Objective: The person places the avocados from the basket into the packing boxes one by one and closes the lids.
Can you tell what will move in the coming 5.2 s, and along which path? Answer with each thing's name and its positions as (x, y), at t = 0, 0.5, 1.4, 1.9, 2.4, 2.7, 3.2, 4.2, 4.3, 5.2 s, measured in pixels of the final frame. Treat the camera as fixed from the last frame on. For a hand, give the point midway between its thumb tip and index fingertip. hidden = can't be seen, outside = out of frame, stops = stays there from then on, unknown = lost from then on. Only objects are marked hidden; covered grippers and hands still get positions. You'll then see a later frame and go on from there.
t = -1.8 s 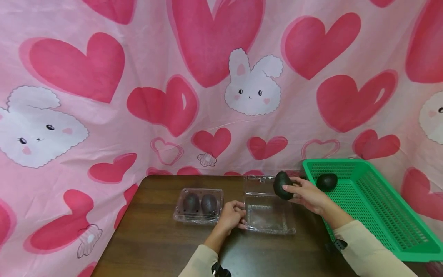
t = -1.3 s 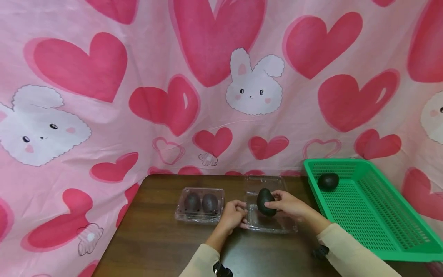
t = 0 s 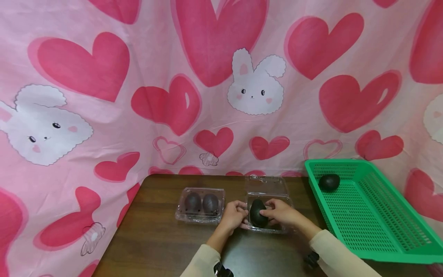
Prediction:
dark green avocado: (330, 182) (330, 182) (330, 182) (330, 182) (330, 182) (330, 182) (329, 184) (333, 176) (331, 176) (314, 175)
right hand: (264, 212) (268, 211) (308, 176) unknown

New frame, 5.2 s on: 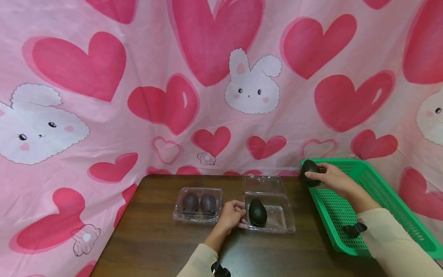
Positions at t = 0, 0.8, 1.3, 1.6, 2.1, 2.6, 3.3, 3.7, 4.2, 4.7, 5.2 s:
dark green avocado: (310, 173) (284, 195) (277, 206) (275, 209) stops
right hand: (313, 170) (285, 194) (277, 207) (275, 210) (274, 214) (276, 189) (281, 180) (282, 182) (283, 173) (287, 168) (290, 186)

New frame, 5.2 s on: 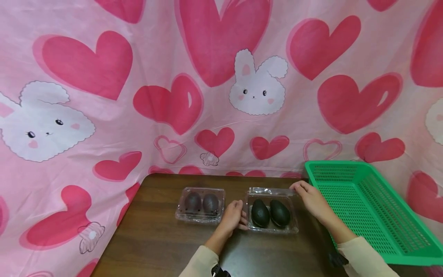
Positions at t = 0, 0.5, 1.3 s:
left hand: (244, 206) (245, 212) (249, 222)
right hand: (294, 188) (296, 211) (295, 224)

